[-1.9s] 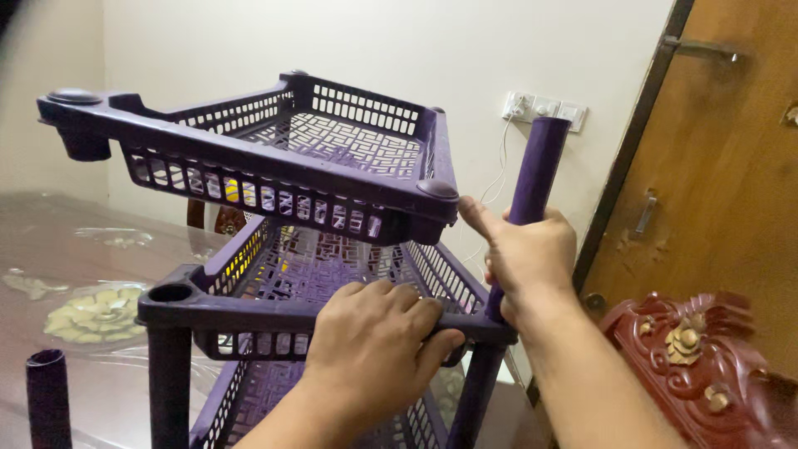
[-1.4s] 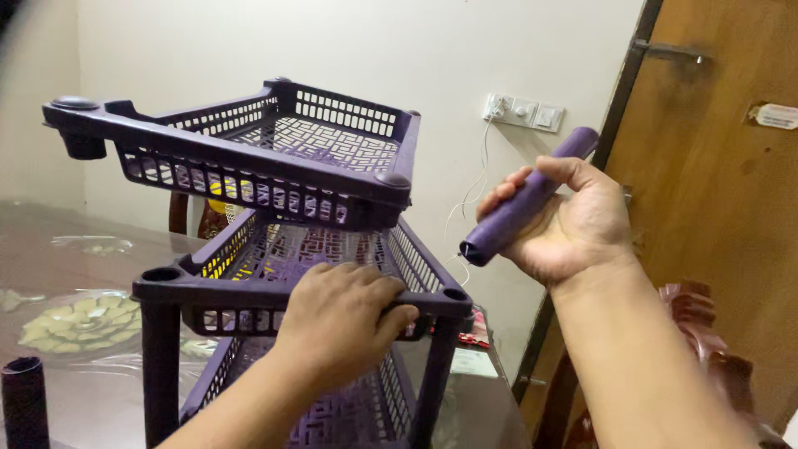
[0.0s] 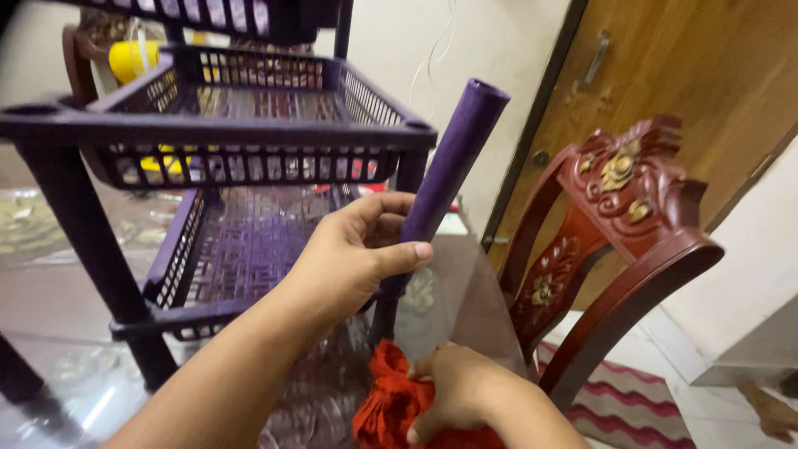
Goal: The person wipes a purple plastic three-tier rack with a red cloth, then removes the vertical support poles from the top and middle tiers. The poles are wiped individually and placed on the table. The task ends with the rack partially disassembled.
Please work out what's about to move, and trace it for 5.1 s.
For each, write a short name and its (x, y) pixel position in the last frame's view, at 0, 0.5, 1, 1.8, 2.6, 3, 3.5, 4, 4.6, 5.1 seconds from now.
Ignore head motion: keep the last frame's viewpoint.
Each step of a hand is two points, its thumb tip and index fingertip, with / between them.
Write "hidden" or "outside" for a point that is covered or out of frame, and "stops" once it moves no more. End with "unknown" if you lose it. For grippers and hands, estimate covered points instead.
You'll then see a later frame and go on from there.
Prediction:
purple plastic pole: (436, 193) (431, 180) outside (502, 125) outside outside outside outside (240, 75) (257, 60)
red cloth: (397, 405) (434, 357) (492, 205) (609, 93) (541, 196) (466, 263) (446, 176) (418, 248) (351, 257) (467, 220)
left hand: (426, 251)/(427, 212) (435, 218)/(434, 198) (494, 150)/(509, 140) (466, 98)/(527, 129) outside outside outside outside outside outside/(239, 13)
right hand: (423, 438)/(418, 374) (444, 289)/(441, 289) (529, 76)/(531, 38) outside outside (490, 31)/(420, 42) (456, 52)/outside (455, 72)/(410, 64) (391, 133)/(363, 136) (566, 75)/(511, 53)

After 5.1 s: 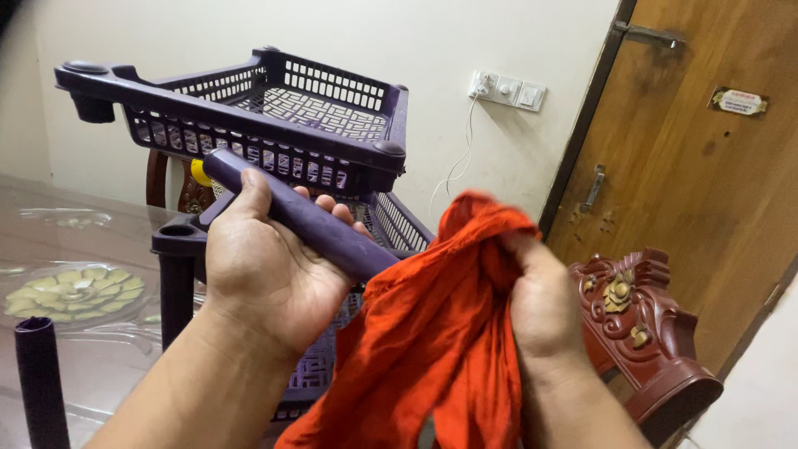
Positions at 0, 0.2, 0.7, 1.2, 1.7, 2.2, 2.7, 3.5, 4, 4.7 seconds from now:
purple plastic pole: (305, 220) (303, 218) (287, 209) (241, 185) (212, 341) (157, 347) (38, 236) outside outside outside
red cloth: (430, 331) (393, 343) (348, 343) (272, 311) (252, 302) (221, 310) (90, 382) (155, 380) (165, 378) (163, 383)
left hand: (235, 181)/(300, 196) (250, 179)/(316, 192) (266, 189)/(333, 201) (229, 195)/(295, 209) (186, 220)/(277, 231) (126, 206)/(236, 212) outside/(51, 190) outside outside outside
right hand: (505, 234)/(469, 216) (437, 260)/(411, 225) (373, 288)/(344, 252) (304, 289)/(272, 251) (244, 256)/(240, 208) (204, 244)/(197, 194) (102, 323)/(80, 252) (164, 304)/(158, 292) (173, 310)/(173, 303) (169, 321)/(163, 317)

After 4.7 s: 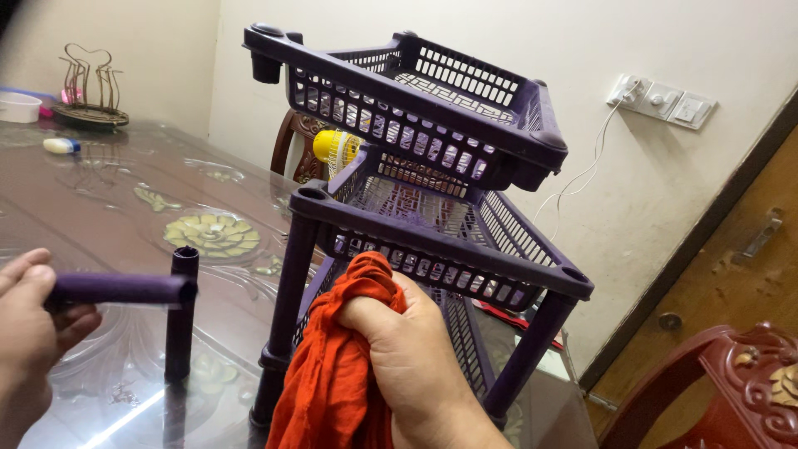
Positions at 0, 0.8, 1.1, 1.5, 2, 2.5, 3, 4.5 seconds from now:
purple plastic pole: (110, 288) (115, 331) (130, 334) (134, 333) (121, 328) stops
purple plastic pole: (181, 318) (181, 318) (181, 318) (181, 318) (181, 318) (212, 287) (239, 253) (295, 209)
red cloth: (330, 362) (327, 367) (302, 369) (301, 366) (321, 349) (326, 352) (269, 363) (346, 329)
left hand: (31, 279)/(49, 271) (146, 356)/(118, 370) (156, 367)/(136, 372) (162, 385)/(109, 358) (218, 357)/(175, 315) (218, 298)/(206, 288) (215, 201)/(209, 212) (273, 236)/(268, 177)
right hand: (343, 301)/(339, 295) (339, 305)/(338, 294) (319, 304)/(317, 293) (314, 301)/(315, 290) (334, 294)/(330, 283) (334, 296)/(329, 283) (264, 332)/(278, 299) (365, 233)/(350, 214)

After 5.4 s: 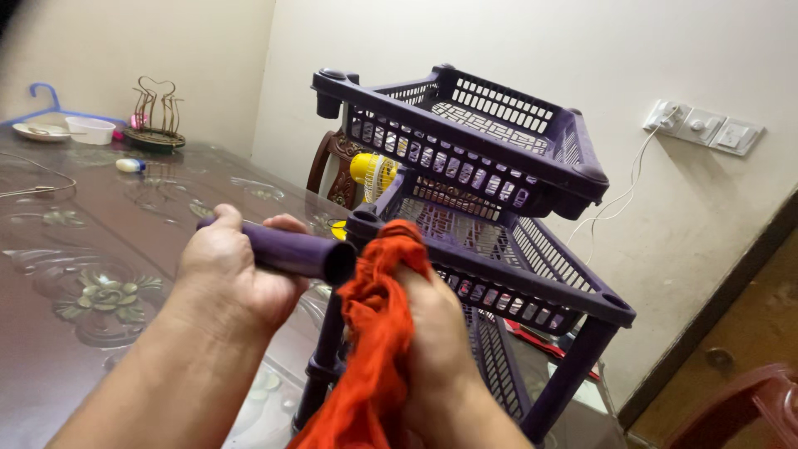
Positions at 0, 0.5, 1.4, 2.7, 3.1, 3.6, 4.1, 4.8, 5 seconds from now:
purple plastic pole: (281, 249) (265, 227) (278, 276) (258, 325) (247, 330) (234, 323) (223, 319) (258, 311) (258, 311)
red cloth: (370, 343) (298, 341) (385, 361) (387, 369) (383, 370) (390, 370) (392, 371) (380, 374) (382, 378)
left hand: (188, 213)/(227, 233) (189, 165)/(237, 197) (290, 282)/(269, 255) (255, 379)/(237, 366) (242, 391)/(212, 384) (227, 389)/(205, 403) (214, 385)/(202, 403) (262, 353)/(246, 364) (280, 282)/(275, 292)
right hand: (398, 261)/(370, 258) (302, 333)/(293, 286) (400, 288)/(371, 289) (392, 317)/(375, 308) (391, 313)/(373, 311) (396, 319)/(379, 316) (396, 318)/(382, 317) (382, 319)/(369, 318) (384, 321)/(372, 318)

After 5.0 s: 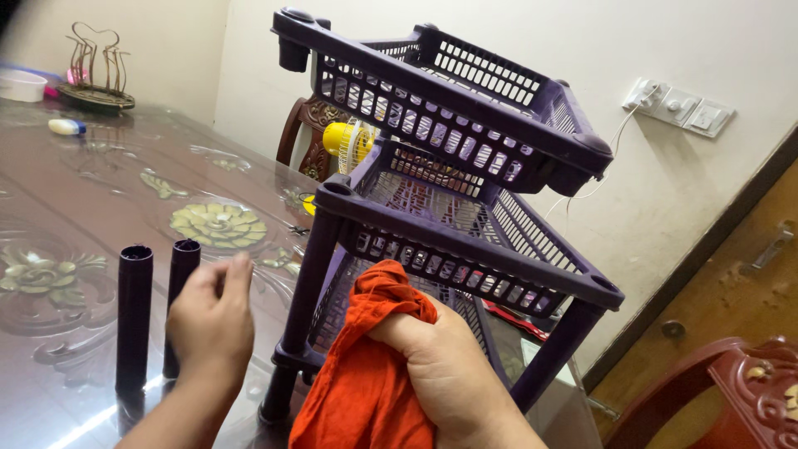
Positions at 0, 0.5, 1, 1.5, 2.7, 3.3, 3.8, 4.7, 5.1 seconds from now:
red cloth: (364, 368) (410, 361) (511, 361) (648, 401) (640, 411) (644, 416) (636, 413) (721, 370) (692, 347)
purple three-tier plastic rack: (443, 231) (443, 231) (443, 231) (453, 242) (520, 273) (514, 249) (503, 256) (472, 247) (474, 245)
left hand: (247, 261)/(242, 273) (365, 159)/(338, 130) (477, 182)/(460, 167) (601, 297)/(555, 262) (497, 184)/(476, 232) (525, 307)/(502, 295) (485, 274)/(456, 236) (410, 178)/(392, 177) (549, 110)/(538, 42)
right hand: (366, 306)/(353, 302) (418, 296)/(399, 289) (570, 276)/(558, 263) (733, 331)/(742, 321) (713, 336)/(708, 329) (712, 346)/(710, 332) (706, 345)/(706, 334) (782, 274)/(781, 263) (717, 262)/(696, 245)

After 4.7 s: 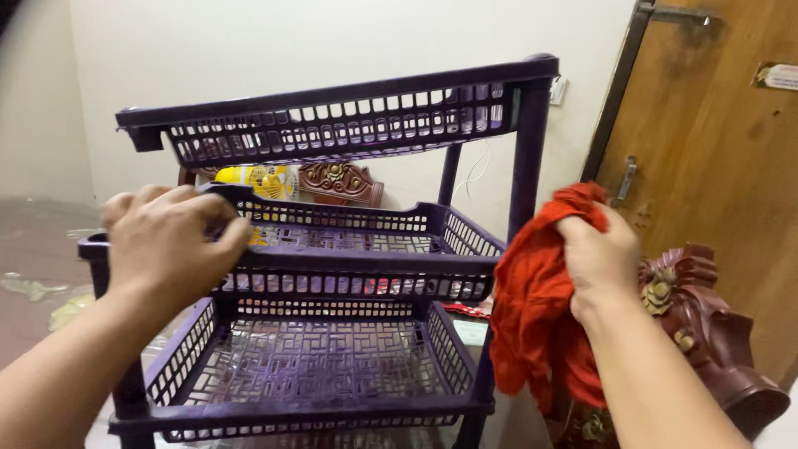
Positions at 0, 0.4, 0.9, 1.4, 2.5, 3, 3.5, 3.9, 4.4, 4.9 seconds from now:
red cloth: (542, 299) (523, 288) (516, 285) (507, 286) (511, 281) (494, 283) (512, 270) (492, 261) (525, 259) (515, 256)
left hand: (241, 221)/(230, 223) (331, 132)/(304, 78) (351, 103)/(326, 107) (359, 108)/(336, 113) (348, 119)/(329, 127) (346, 119)/(327, 129) (359, 150)/(326, 114) (361, 184)/(329, 93) (356, 191)/(325, 95) (351, 197)/(323, 96)
right hand: (555, 210)/(556, 201) (516, 214)/(505, 204) (510, 220)/(502, 203) (506, 219)/(513, 204) (514, 203)/(502, 198) (502, 204)/(506, 193) (517, 176)/(502, 176) (502, 177)/(511, 169) (540, 162)/(527, 159) (528, 167)/(509, 167)

